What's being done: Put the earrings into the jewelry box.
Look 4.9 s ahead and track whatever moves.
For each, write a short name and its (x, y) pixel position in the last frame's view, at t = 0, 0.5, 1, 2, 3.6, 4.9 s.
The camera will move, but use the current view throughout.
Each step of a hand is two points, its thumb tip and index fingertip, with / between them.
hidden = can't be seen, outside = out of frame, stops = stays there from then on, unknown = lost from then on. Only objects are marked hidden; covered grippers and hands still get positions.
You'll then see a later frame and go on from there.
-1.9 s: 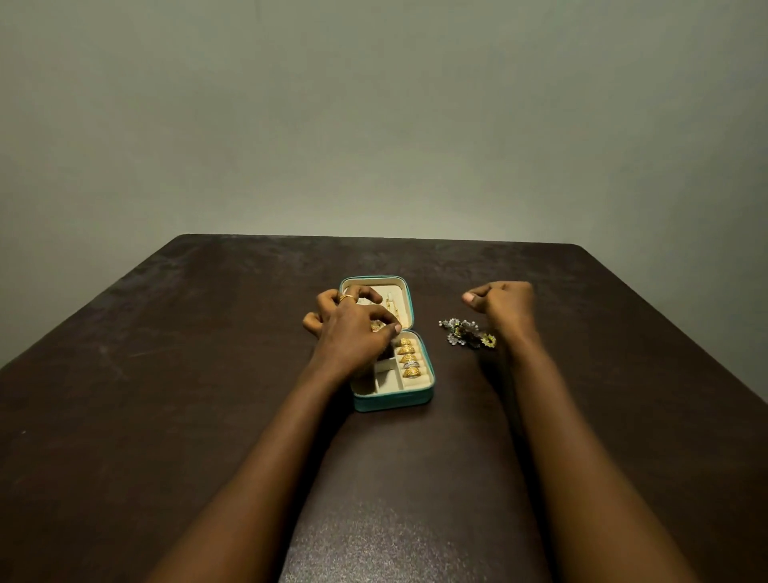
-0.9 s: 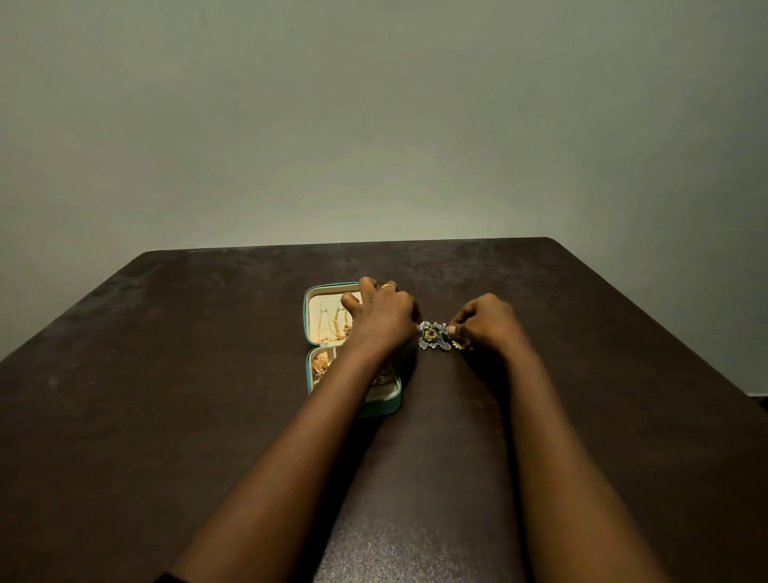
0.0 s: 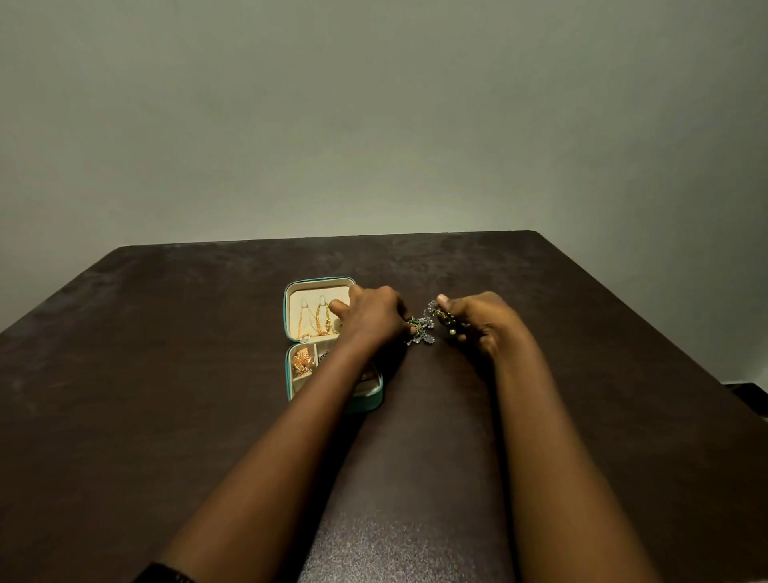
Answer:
gold and green bell earring: (449, 320) (445, 317) (442, 315) (446, 298) (438, 293) (437, 300)
gold and green bell earring: (415, 328) (414, 325) (407, 320) hidden (392, 269) (396, 283)
left hand: (416, 323)/(407, 313) (415, 320)/(413, 313) (409, 304)/(418, 302) (411, 299)/(410, 298) (395, 272)/(401, 264) (399, 277)/(399, 278)
right hand: (433, 301)/(435, 314) (419, 313)/(433, 328) (436, 294)/(441, 310) (444, 276)/(449, 294) (429, 275)/(423, 269) (429, 289)/(423, 284)

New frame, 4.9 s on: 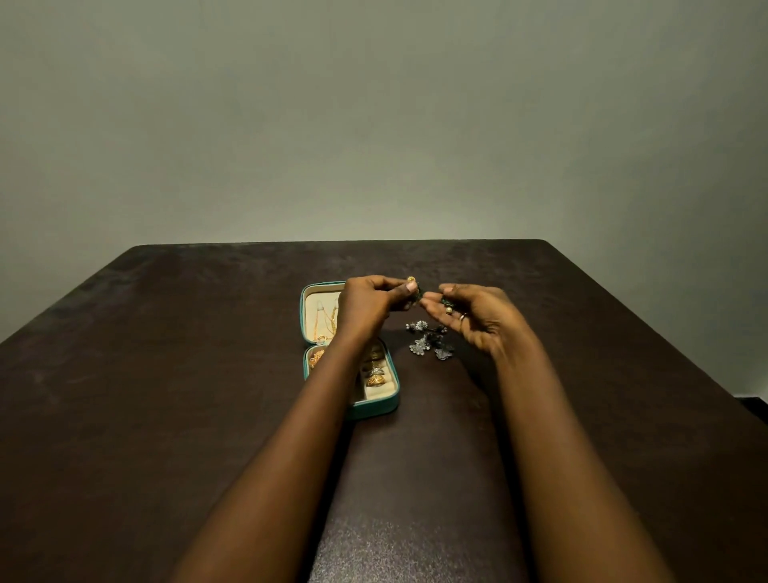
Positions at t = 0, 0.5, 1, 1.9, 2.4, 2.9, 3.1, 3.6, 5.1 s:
gold and green bell earring: (451, 307) (445, 297) (438, 286) (391, 298) (342, 334) (338, 359) (336, 369) (331, 394) (330, 396)
gold and green bell earring: (412, 288) (404, 275) (406, 282) (360, 295) (312, 334) (307, 364) (310, 371) (311, 365) (321, 396)
left hand: (415, 283)/(414, 284) (408, 273)/(409, 262) (395, 268)/(413, 270) (346, 290)/(370, 278) (307, 326)/(318, 312) (309, 345)/(311, 334) (310, 355)/(311, 347) (301, 353)/(308, 347) (337, 385)/(330, 372)
right hand: (443, 295)/(438, 290) (441, 288)/(440, 282) (452, 275)/(443, 273) (406, 297)/(387, 289) (344, 326)/(337, 326) (323, 369)/(316, 365) (318, 378)/(315, 371) (339, 370)/(332, 378) (360, 343)/(363, 338)

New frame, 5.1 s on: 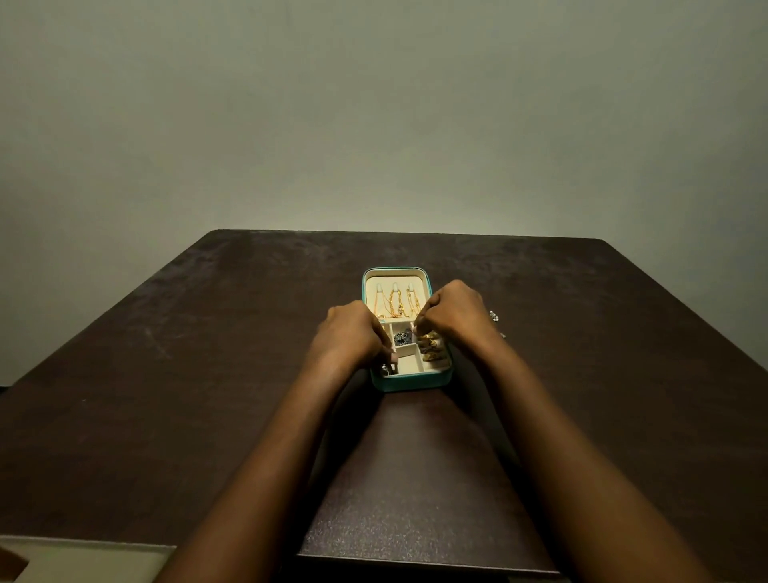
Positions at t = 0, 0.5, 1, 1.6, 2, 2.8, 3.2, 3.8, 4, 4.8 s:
silver fan-shaped earring: (495, 338) (495, 338) (495, 338) (495, 338) (495, 338) (500, 332) (512, 316) (518, 300) (526, 298) (514, 298)
silver fan-shaped earring: (472, 332) (472, 332) (472, 332) (472, 332) (472, 332) (472, 332) (472, 332) (472, 332) (478, 329) (480, 292)
left hand: (396, 357)/(389, 346) (380, 357)/(378, 347) (374, 343)/(373, 339) (459, 313)/(458, 309) (465, 310)/(468, 305) (456, 313)/(453, 314) (459, 311)/(462, 310) (470, 311)/(472, 310) (470, 310)/(467, 308) (487, 282)/(489, 289)
right hand: (417, 322)/(420, 318) (419, 325)/(422, 319) (445, 308)/(449, 303) (510, 324)/(505, 324) (493, 336)/(490, 331) (499, 330)/(497, 327) (504, 310)/(506, 314) (521, 299)/(524, 295) (522, 298)/(529, 294) (511, 303)/(514, 287)

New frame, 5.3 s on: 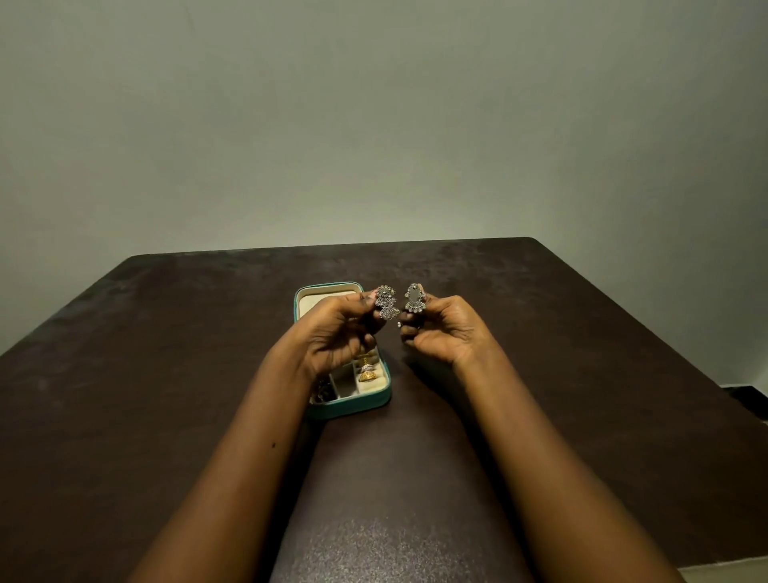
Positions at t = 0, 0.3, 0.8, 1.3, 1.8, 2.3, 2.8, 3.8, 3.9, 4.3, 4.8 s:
silver fan-shaped earring: (415, 298) (394, 305) (375, 318) (347, 339) (343, 355) (348, 379) (347, 378) (345, 391) stops
silver fan-shaped earring: (386, 302) (370, 304) (345, 320) (334, 339) (336, 354) (340, 360) (341, 361) (343, 369) (344, 370) (345, 380) (346, 385)
left hand: (376, 307)/(384, 300) (361, 307)/(362, 304) (345, 318)/(354, 316) (327, 333)/(328, 339) (328, 348)/(333, 349) (338, 358)/(329, 350) (337, 359)/(323, 350) (353, 357)/(338, 346) (353, 358)/(337, 349) (342, 365)/(322, 362) (357, 374)/(328, 366)
right hand: (410, 320)/(408, 296) (394, 321)/(387, 299) (375, 325)/(365, 312) (352, 334)/(344, 330) (351, 354)/(344, 357) (347, 359)/(358, 358) (347, 356)/(353, 355) (366, 334)/(366, 337) (365, 335)/(365, 340) stops

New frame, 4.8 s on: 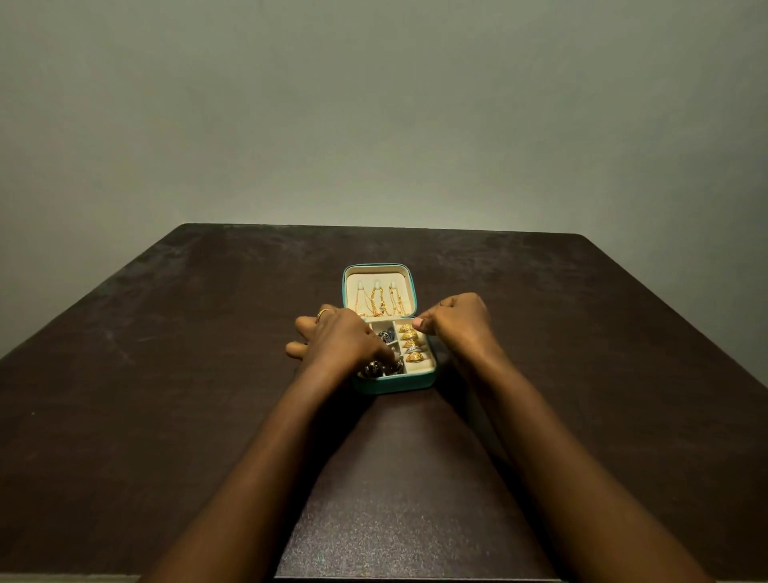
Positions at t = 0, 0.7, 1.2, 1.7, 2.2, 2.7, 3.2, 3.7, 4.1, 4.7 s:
silver dangling bell earring: (470, 323) (470, 323) (470, 323) (470, 323) (468, 325) (484, 311) (512, 278) (531, 279) (533, 285) (538, 281)
left hand: (404, 354)/(374, 344) (395, 343)/(379, 338) (396, 349)/(383, 343) (437, 310)/(429, 316) (441, 305)/(434, 307) (434, 297)/(427, 299) (433, 296)/(428, 299) (446, 281)/(444, 282) (462, 295)/(456, 287) (452, 295)/(445, 284)
right hand: (415, 321)/(417, 324) (420, 317)/(419, 320) (431, 311)/(429, 311) (498, 306)/(499, 304) (459, 321)/(461, 311) (482, 290)/(485, 298) (505, 259)/(504, 267) (516, 263)/(519, 273) (510, 266)/(514, 273) (521, 261)/(529, 263)

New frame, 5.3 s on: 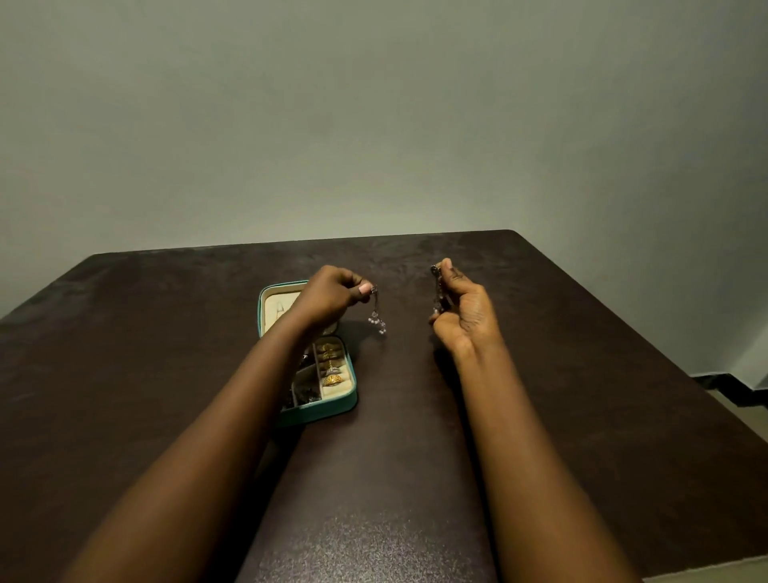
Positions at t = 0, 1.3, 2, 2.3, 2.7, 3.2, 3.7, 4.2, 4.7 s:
silver dangling bell earring: (437, 288) (354, 290) (337, 298) (311, 333) (306, 355) (297, 366) (300, 381) (307, 392) (307, 392)
silver dangling bell earring: (377, 311) (336, 286) (318, 292) (305, 314) (308, 335) (308, 331) (309, 332) (312, 339) (314, 361)
left hand: (369, 286)/(372, 300) (335, 265)/(349, 265) (314, 266)/(320, 270) (290, 288)/(297, 290) (297, 312)/(302, 317) (296, 320)/(302, 326) (296, 323)/(301, 330) (298, 330)/(302, 333) (305, 349)/(309, 351)
right hand: (436, 258)/(438, 262) (361, 253)/(354, 271) (341, 261)/(335, 272) (318, 298)/(311, 309) (304, 328)/(304, 342) (293, 343)/(293, 353) (293, 361)/(292, 368) (307, 364)/(302, 356) (348, 323)/(343, 321)

